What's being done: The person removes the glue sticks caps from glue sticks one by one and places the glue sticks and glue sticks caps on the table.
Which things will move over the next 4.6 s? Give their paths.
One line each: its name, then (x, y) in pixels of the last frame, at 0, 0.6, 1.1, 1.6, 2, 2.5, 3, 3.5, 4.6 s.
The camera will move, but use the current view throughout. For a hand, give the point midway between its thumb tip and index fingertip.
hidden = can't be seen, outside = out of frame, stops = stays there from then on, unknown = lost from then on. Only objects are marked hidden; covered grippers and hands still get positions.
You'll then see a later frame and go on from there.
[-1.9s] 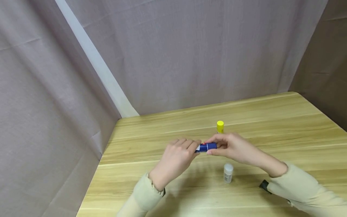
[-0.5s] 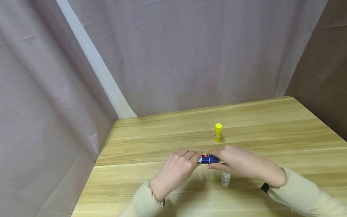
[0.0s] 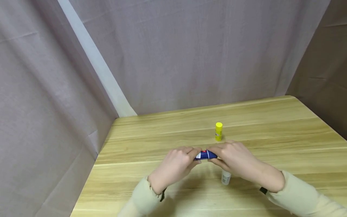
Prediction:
right hand: (213, 155) (211, 157) (215, 158) (214, 159) (216, 160) (217, 160) (215, 159) (217, 158) (219, 161)

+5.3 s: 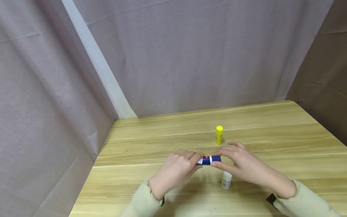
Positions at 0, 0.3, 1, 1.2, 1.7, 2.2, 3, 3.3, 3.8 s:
blue and white glue stick: (202, 160) (202, 160) (200, 160) (200, 161) (199, 161) (200, 162) (200, 163) (200, 163) (190, 162)
dark blue cap: (216, 160) (216, 159) (214, 159) (214, 160) (214, 160) (215, 161) (215, 163) (216, 163) (230, 157)
left hand: (208, 161) (207, 161) (205, 161) (205, 161) (205, 162) (206, 162) (206, 163) (205, 164) (196, 163)
right hand: (217, 161) (217, 161) (216, 159) (216, 162) (214, 158) (215, 163) (214, 165) (215, 165) (228, 159)

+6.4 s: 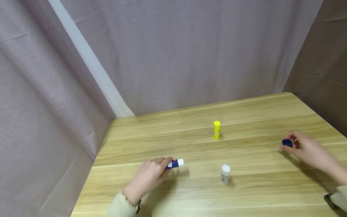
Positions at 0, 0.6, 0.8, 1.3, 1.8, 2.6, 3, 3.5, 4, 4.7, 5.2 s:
blue and white glue stick: (172, 164) (172, 164) (170, 162) (170, 163) (166, 161) (155, 156) (150, 154) (144, 154) (143, 154) (142, 159) (141, 159)
left hand: (178, 165) (177, 164) (176, 163) (175, 164) (173, 161) (166, 157) (160, 155) (154, 155) (153, 156) (152, 161) (152, 161)

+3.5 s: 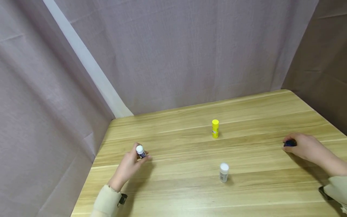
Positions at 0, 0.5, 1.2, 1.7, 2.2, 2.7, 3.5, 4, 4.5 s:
left hand: (153, 154) (152, 156) (152, 160) (151, 161) (151, 160) (146, 157) (153, 147) (181, 150) unknown
right hand: (288, 144) (288, 144) (289, 144) (289, 144) (289, 144) (288, 138) (280, 141) (265, 148) unknown

